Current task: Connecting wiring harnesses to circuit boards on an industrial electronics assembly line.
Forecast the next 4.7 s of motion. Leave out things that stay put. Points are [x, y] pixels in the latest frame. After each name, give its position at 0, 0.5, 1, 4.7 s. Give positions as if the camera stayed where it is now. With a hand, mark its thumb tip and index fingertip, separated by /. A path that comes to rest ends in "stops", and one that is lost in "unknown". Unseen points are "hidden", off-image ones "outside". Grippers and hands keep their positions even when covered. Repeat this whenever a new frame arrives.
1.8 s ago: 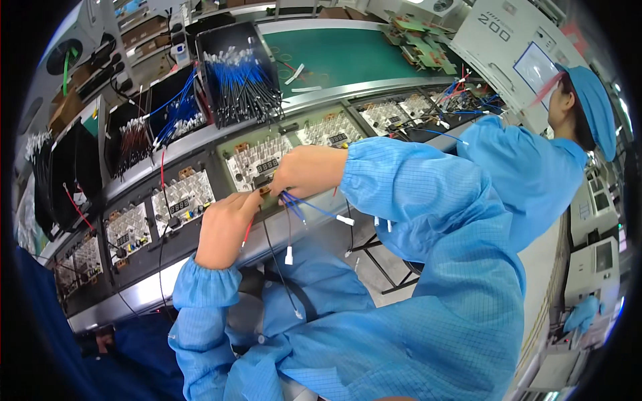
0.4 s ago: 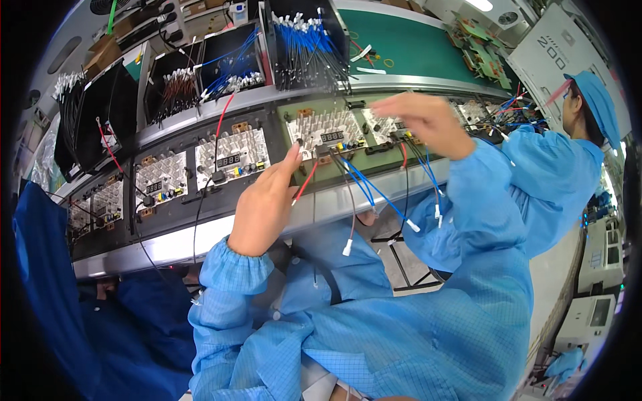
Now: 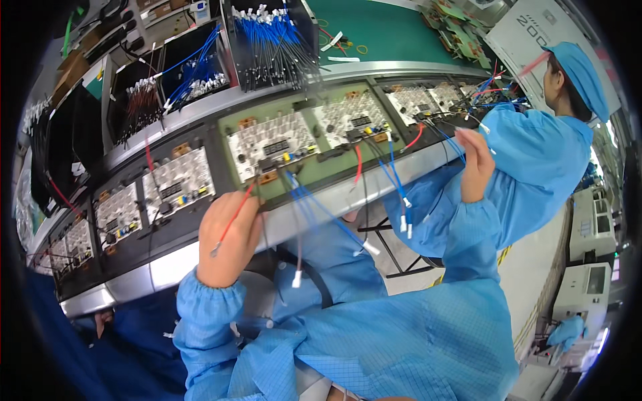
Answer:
left hand: [260, 219]/[258, 205] [265, 205]/[259, 200] [267, 193]/[258, 195] [230, 216]/[230, 225]
right hand: [467, 142]/[459, 135] [482, 165]/[475, 156] [493, 147]/[483, 135] outside

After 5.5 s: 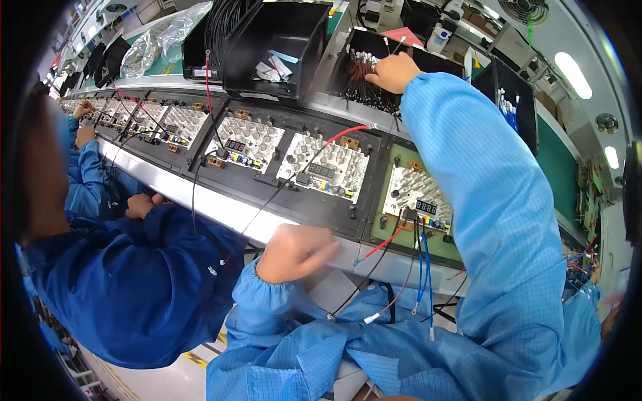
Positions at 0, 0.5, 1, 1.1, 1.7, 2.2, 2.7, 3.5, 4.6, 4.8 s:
brown wire with white connector: hidden hidden hidden hidden [102, 296] [130, 230] [199, 132] [198, 143] [198, 147] [195, 154]
brown wire with white connector: hidden hidden hidden hidden [111, 218] [229, 100] [374, 102] [372, 161] [341, 137] [333, 137]
left hand: [335, 245]/[321, 250] [341, 242]/[324, 248] [333, 229]/[317, 235] [327, 235]/[311, 242] [216, 226]/[221, 163] [214, 160]/[210, 155] [228, 140]/[219, 136] [232, 145]/[226, 139] [233, 147]/[227, 142] [233, 150]/[228, 144]
right hand: [369, 79]/[382, 76] [368, 68]/[377, 70] [400, 36]/[397, 43] [396, 27]/[391, 33] [223, 226]/[207, 185] [248, 136]/[232, 120] [356, 123]/[330, 133] [340, 204]/[332, 204] [329, 170]/[326, 164] [330, 171]/[325, 166]

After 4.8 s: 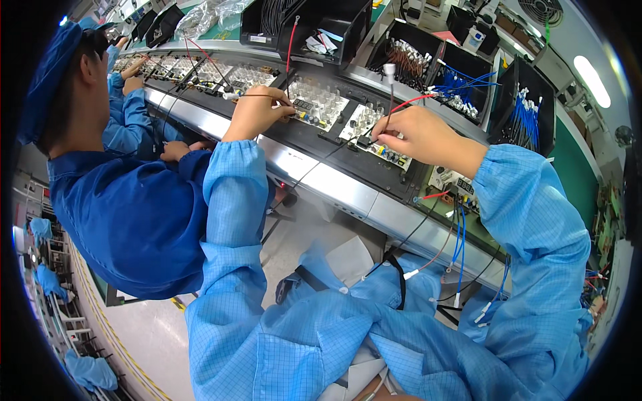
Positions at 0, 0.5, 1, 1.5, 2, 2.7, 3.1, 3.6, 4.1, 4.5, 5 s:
brown wire with white connector: [389, 110] [384, 138] [389, 139] [383, 139] [348, 119] [329, 115] [328, 128] [347, 123] [349, 134] [346, 132] [351, 127]
left hand: [290, 111]/[286, 105] [265, 158]/[259, 119] [221, 155]/[225, 137] [227, 156]/[216, 135] [285, 141]/[300, 131] [301, 131]/[314, 127] [298, 134]/[311, 127] [295, 127]/[308, 123] [293, 130]/[305, 125] [292, 131]/[303, 126] [280, 142]/[284, 144]
right hand: [383, 140]/[378, 136] [392, 146]/[385, 141] [388, 144]/[383, 142] [388, 142]/[382, 138] [367, 139]/[366, 139] [359, 139]/[363, 137] [357, 143]/[364, 139] [368, 141]/[372, 137] [374, 143]/[372, 139] [375, 143]/[374, 137] [449, 125]/[452, 122]

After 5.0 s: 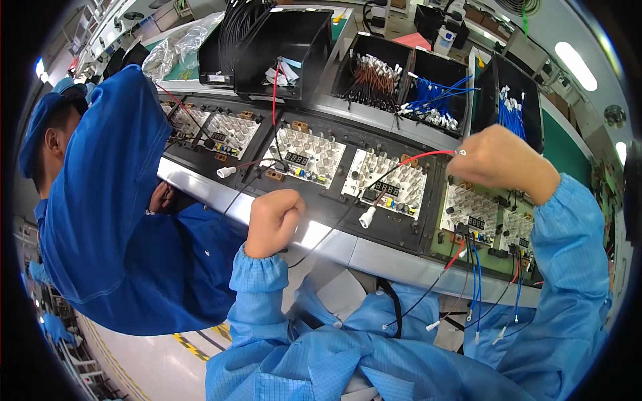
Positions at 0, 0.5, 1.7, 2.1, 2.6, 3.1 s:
branched blue and black wire with ring terminal: hidden [437, 81] [454, 71] [447, 146] [418, 201] [327, 188]
branched blue and black wire with ring terminal: hidden [444, 81] [456, 48] [437, 92] [409, 142] [510, 124]
left hand: [291, 211]/[295, 213] [285, 210]/[285, 212] [270, 201]/[278, 204] [305, 206]/[332, 188] [370, 213]/[389, 193] [292, 183]/[312, 168]
right hand: [461, 171]/[463, 167] [461, 90]/[459, 85] [469, 56]/[475, 54] [462, 112]/[467, 103] [431, 174]/[429, 156] [540, 172]/[474, 81]

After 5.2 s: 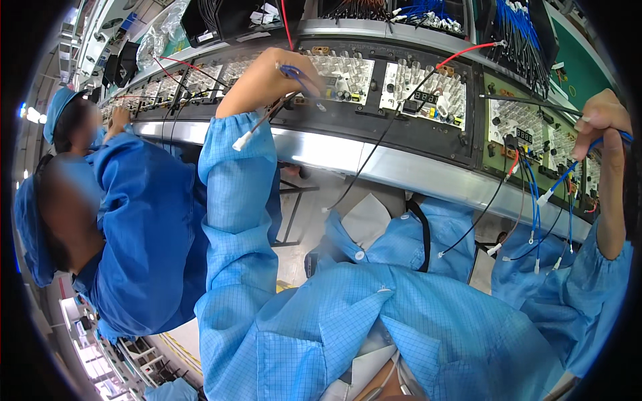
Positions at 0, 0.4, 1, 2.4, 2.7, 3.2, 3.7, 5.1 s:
branched blue and black wire with ring terminal: [293, 72] [297, 83] [297, 64] [282, 42] stops
branched blue and black wire with ring terminal: [597, 142] [590, 137] [580, 131] [519, 66] [551, 75] [519, 91] [482, 87] [461, 81]
left hand: [304, 87]/[317, 84] [304, 86]/[315, 82] [309, 81]/[317, 77] [298, 84]/[302, 75] [269, 93]/[271, 78] [237, 136]/[238, 144] [228, 143]/[231, 155] [222, 140]/[223, 151]

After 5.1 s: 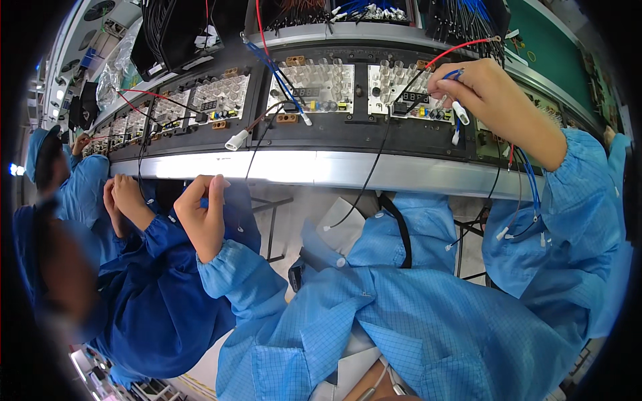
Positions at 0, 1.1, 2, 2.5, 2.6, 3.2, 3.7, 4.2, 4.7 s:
branched blue and black wire with ring terminal: [452, 77] [473, 70] stops
single blue wire with black sleeve and white connector: hidden hidden outside outside outside [282, 50] [298, 61] [300, 67] [290, 79]
single blue wire with black sleeve and white connector: hidden hidden hidden [549, 49] [556, 87] [505, 294] [483, 253] [493, 185] [460, 100]
left hand: [218, 175]/[220, 186] [187, 189]/[194, 200] [78, 158]/[87, 125] outside outside [291, 76]/[288, 69] [301, 82]/[296, 81] [303, 83]/[295, 83] [290, 90]/[291, 86]
right hand: [443, 82]/[434, 85] outside/[489, 19] unknown

